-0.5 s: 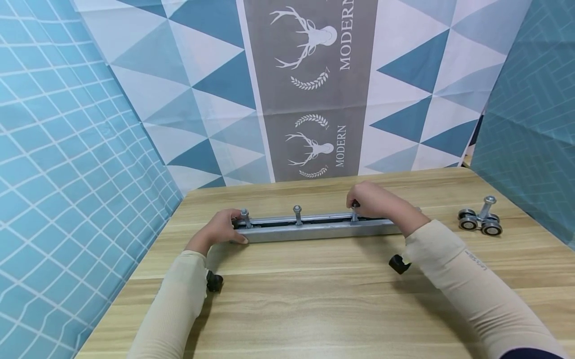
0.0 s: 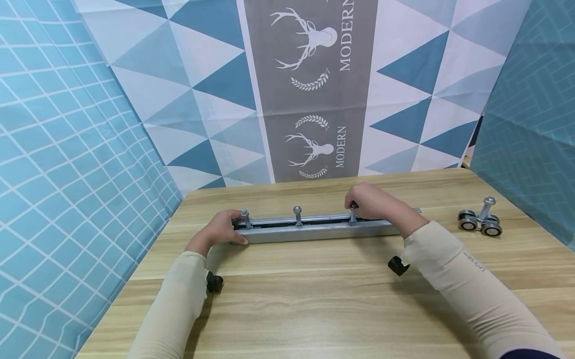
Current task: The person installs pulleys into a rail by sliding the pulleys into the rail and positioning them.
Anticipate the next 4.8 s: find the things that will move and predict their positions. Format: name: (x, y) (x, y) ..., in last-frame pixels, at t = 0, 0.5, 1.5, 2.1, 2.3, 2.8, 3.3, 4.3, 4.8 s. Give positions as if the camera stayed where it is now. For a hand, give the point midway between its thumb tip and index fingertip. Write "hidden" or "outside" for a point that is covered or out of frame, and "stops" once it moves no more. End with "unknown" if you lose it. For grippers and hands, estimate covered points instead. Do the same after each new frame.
right hand: (351, 212) (346, 211) (343, 210) (351, 206) (358, 204) (385, 199) (414, 199) unknown

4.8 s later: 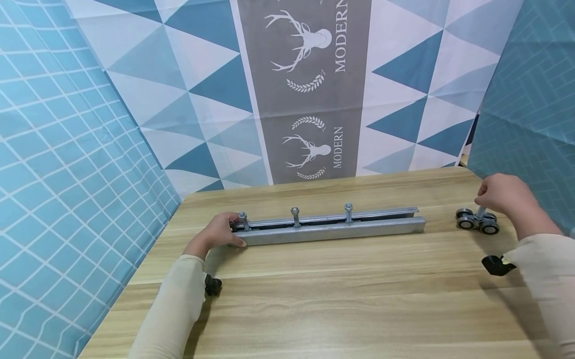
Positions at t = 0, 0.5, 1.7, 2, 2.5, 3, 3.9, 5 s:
metal roller pulley with bolt: (478, 217) (479, 217) (452, 219) (445, 219) (439, 218) (437, 216) (432, 216) (416, 216)

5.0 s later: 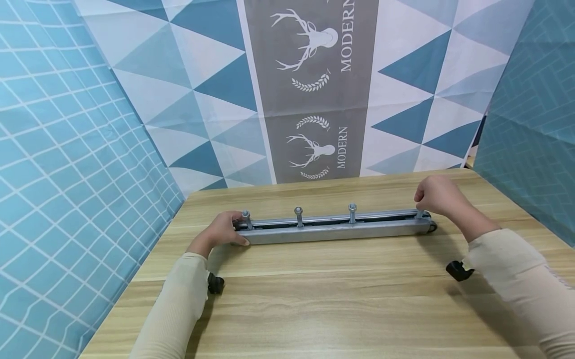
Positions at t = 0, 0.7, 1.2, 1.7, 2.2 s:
metal roller pulley with bolt: (420, 217) (413, 216) (407, 216) stops
right hand: (419, 206) (413, 206) (410, 206) (402, 207) (399, 205)

